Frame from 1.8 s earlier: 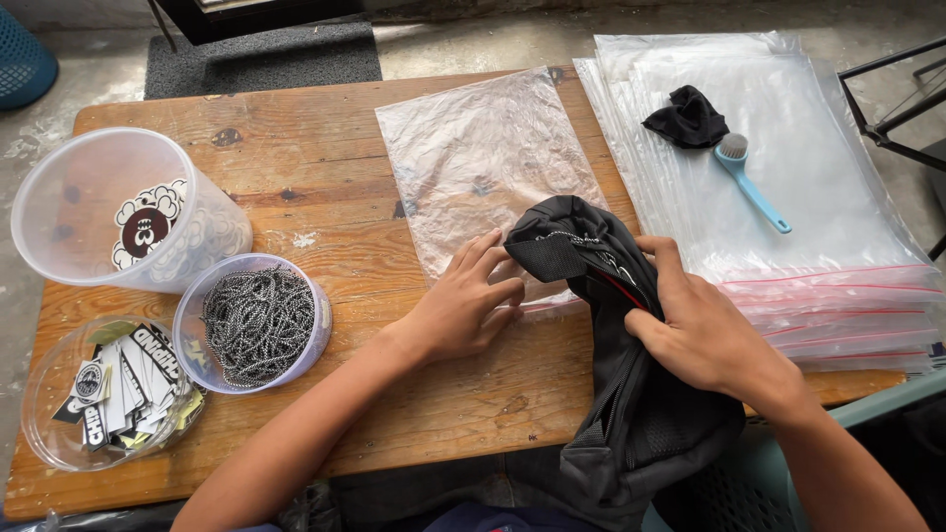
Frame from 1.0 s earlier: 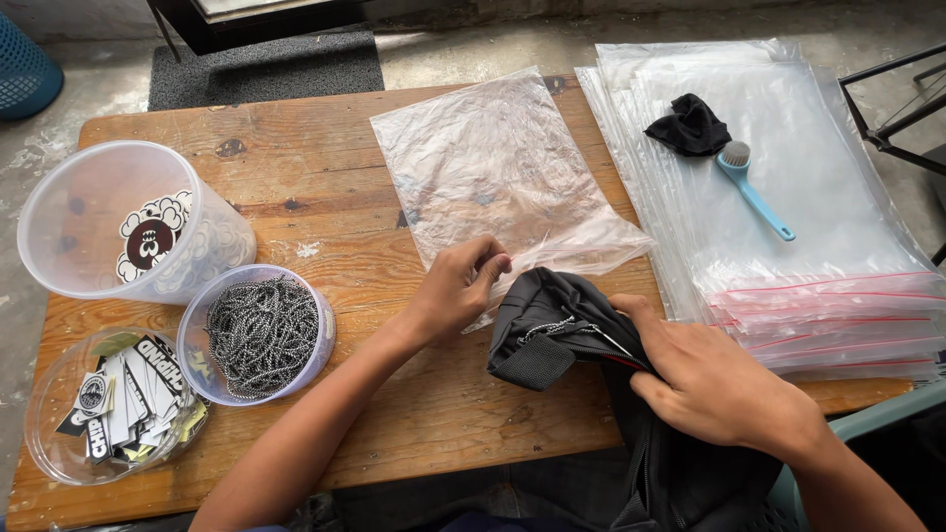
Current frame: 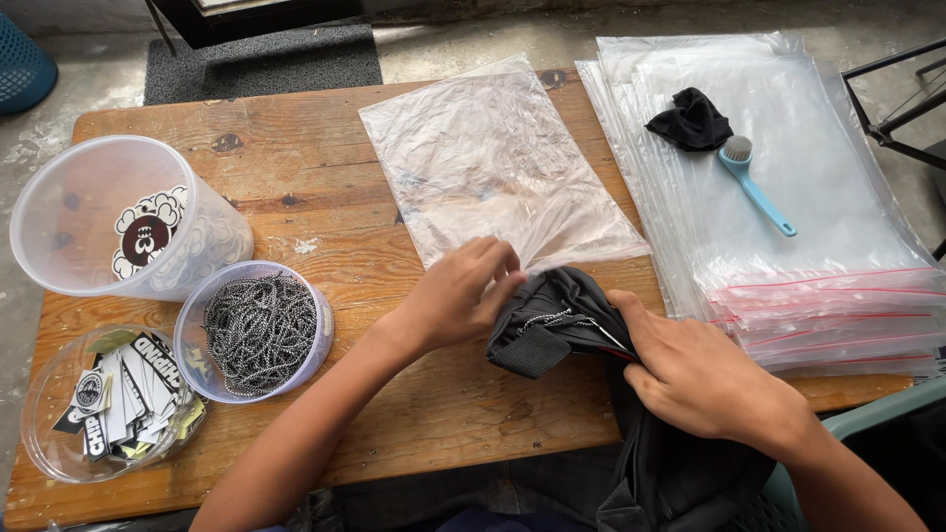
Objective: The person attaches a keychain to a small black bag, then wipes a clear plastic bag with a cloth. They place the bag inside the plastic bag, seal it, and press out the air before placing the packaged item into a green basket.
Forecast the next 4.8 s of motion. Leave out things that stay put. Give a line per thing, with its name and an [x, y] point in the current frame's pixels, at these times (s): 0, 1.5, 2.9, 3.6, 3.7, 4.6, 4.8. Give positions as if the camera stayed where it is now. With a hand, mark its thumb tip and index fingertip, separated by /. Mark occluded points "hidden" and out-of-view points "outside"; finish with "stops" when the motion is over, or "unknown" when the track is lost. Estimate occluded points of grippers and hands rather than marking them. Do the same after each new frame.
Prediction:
small black bag: [650, 399] [610, 351] [555, 333] [532, 280] [530, 281] [524, 260] [521, 259]
clear plastic zip bag: [488, 177] [474, 166] [524, 165] [508, 170] [508, 171] [520, 171] [519, 174]
left hand: [523, 279]/[509, 276] [471, 258]/[468, 252] [444, 274]/[450, 235] [495, 296]/[469, 279] [488, 295]/[462, 286] [456, 283]/[451, 279] [439, 331]/[466, 282]
right hand: [635, 366]/[613, 289] [586, 312]/[605, 239] [614, 248]/[628, 249] [617, 252]/[636, 255] [609, 267]/[628, 260] [628, 277]/[630, 265] [609, 282]/[621, 259]

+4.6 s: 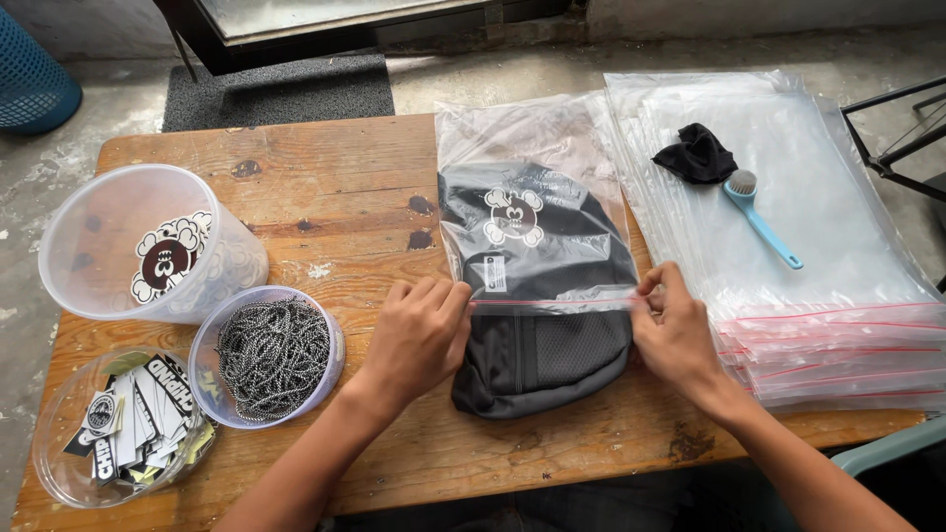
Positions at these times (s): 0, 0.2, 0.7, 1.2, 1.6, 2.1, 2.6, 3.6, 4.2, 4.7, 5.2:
small black bag: [538, 290] [535, 289] [540, 283] [540, 269] [533, 239] [530, 219] [534, 232] [530, 218] stops
clear plastic zip bag: [535, 204] [535, 207] [532, 217] [534, 214] [530, 223] [530, 224] [534, 239] [527, 228] stops
black and white lettered logo sticker: hidden hidden hidden hidden hidden hidden hidden hidden hidden [220, 377] [597, 358]
left hand: [468, 309]/[464, 305] [451, 357]/[478, 308] [486, 389]/[473, 335] [488, 420]/[465, 336] [497, 353]/[456, 332] [474, 341]/[454, 318] [473, 364]/[464, 343] outside outside [183, 402]/[189, 397] [568, 331]/[580, 355]
right hand: [638, 306]/[640, 294] [619, 311]/[631, 288] [623, 304]/[631, 302] [617, 363]/[627, 305] [609, 331]/[617, 332] [600, 337]/[622, 320] [624, 337]/[638, 332] [156, 444]/[131, 417] [136, 423]/[132, 415] [248, 346]/[225, 311] [645, 372]/[642, 361]

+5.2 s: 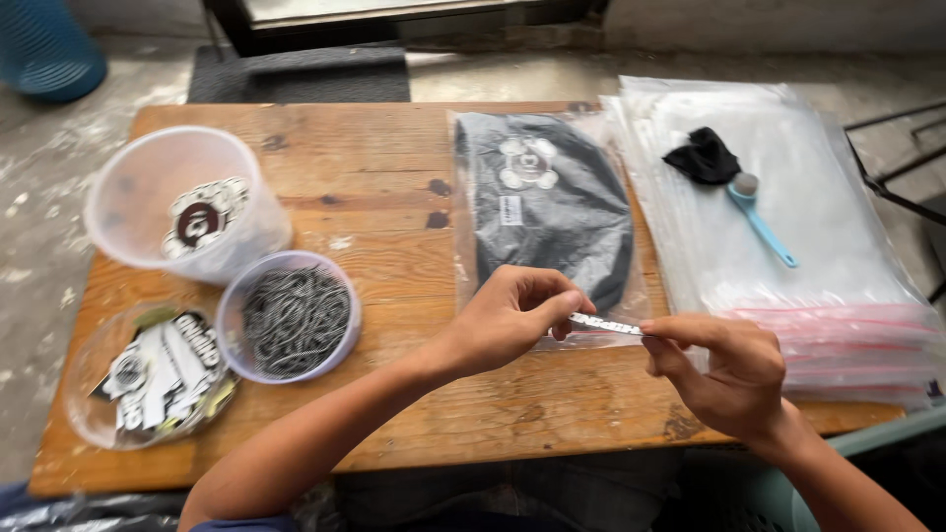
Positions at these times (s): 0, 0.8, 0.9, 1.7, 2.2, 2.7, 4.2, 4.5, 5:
black and white lettered logo sticker: [606, 324] [544, 234] [542, 222] stops
left hand: [580, 298]/[590, 321] [534, 318]/[533, 310] [534, 321]/[532, 314] [541, 338]/[532, 316] stops
right hand: [650, 338]/[648, 326] [525, 341]/[546, 265] [530, 323]/[551, 252] [663, 332]/[660, 331] [659, 330]/[661, 337] [649, 331]/[652, 338] [621, 332]/[628, 338] [621, 330]/[625, 334] [613, 332]/[615, 333]

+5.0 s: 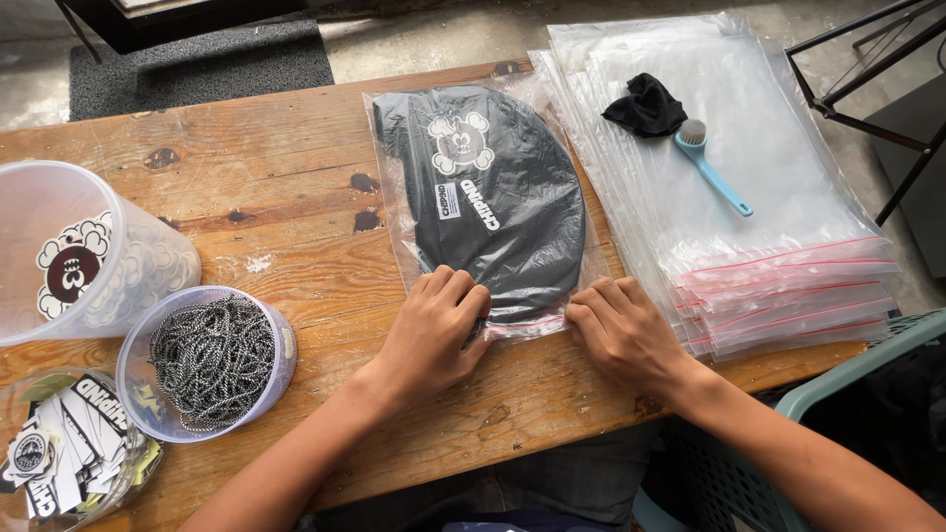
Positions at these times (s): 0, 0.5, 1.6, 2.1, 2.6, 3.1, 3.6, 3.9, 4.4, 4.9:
right hand: [567, 315]/[570, 315] [567, 313]/[565, 319] [555, 316]/[553, 321] [548, 318]/[549, 324] [548, 321]/[540, 325] [543, 322]/[538, 324] [531, 324]/[531, 326] stops

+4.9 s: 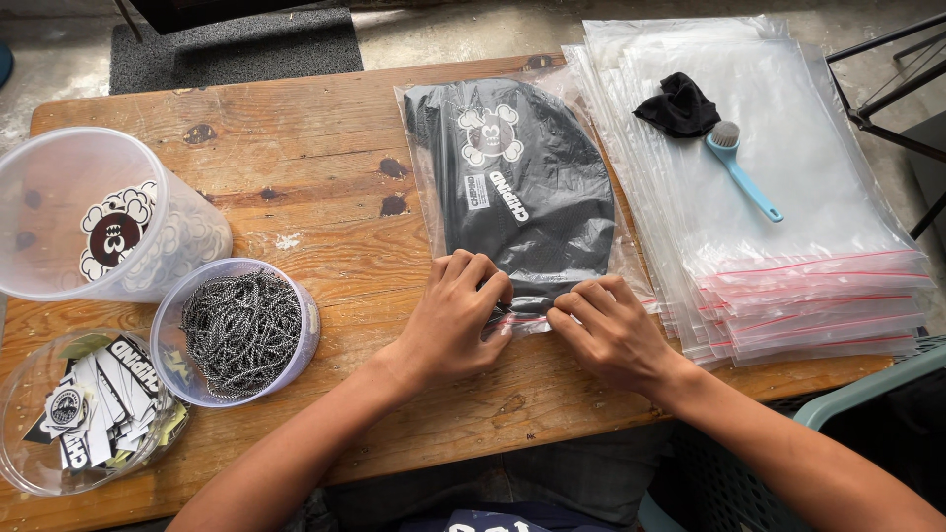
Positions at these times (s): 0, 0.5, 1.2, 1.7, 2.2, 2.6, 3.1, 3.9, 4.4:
left hand: [505, 324]/[502, 305] [507, 325]/[504, 305] [502, 334]/[507, 309] [501, 331]/[503, 304] [491, 335]/[501, 305] [487, 328]/[496, 299] [487, 328]/[497, 286] [472, 335]/[489, 278] [462, 346]/[487, 285]
right hand: [557, 314]/[549, 315] [550, 317]/[543, 317] [544, 316]/[541, 317] [540, 316]/[535, 322] [528, 320]/[529, 321] [517, 320]/[520, 319] [508, 322]/[511, 321] [506, 322]/[507, 326] [500, 323]/[501, 328]

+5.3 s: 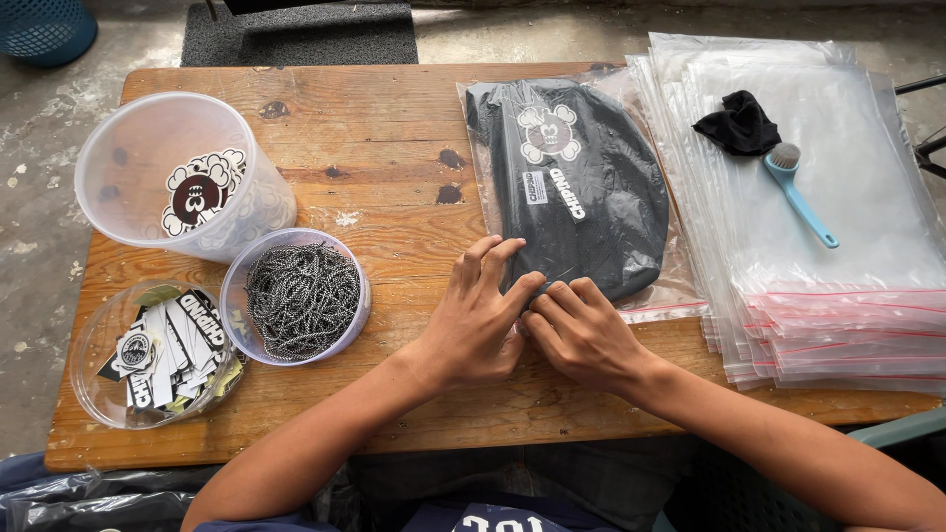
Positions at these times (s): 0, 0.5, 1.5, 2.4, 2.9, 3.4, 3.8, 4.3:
small black bag: [572, 191] [574, 188] [568, 207] [608, 251] [570, 261] [543, 257] stops
clear plastic zip bag: [576, 198] [576, 196] [563, 222] [592, 257] [559, 267] [534, 264] stops
black and white lettered logo sticker: [568, 194] [568, 194] [557, 208] [596, 239] hidden hidden hidden hidden
left hand: [506, 335]/[540, 279] [503, 339]/[538, 282] [564, 348]/[537, 335] [587, 296]/[605, 245] [564, 291]/[566, 254] [527, 259]/[533, 253] [548, 243]/[560, 182] [539, 254]/[549, 195]
right hand: [529, 321]/[535, 322] [548, 322]/[553, 322] [570, 97]/[580, 85] [717, 189]/[721, 199] [607, 234]/[594, 202] [543, 271]/[563, 207] [525, 292]/[586, 194] [514, 310]/[572, 205]

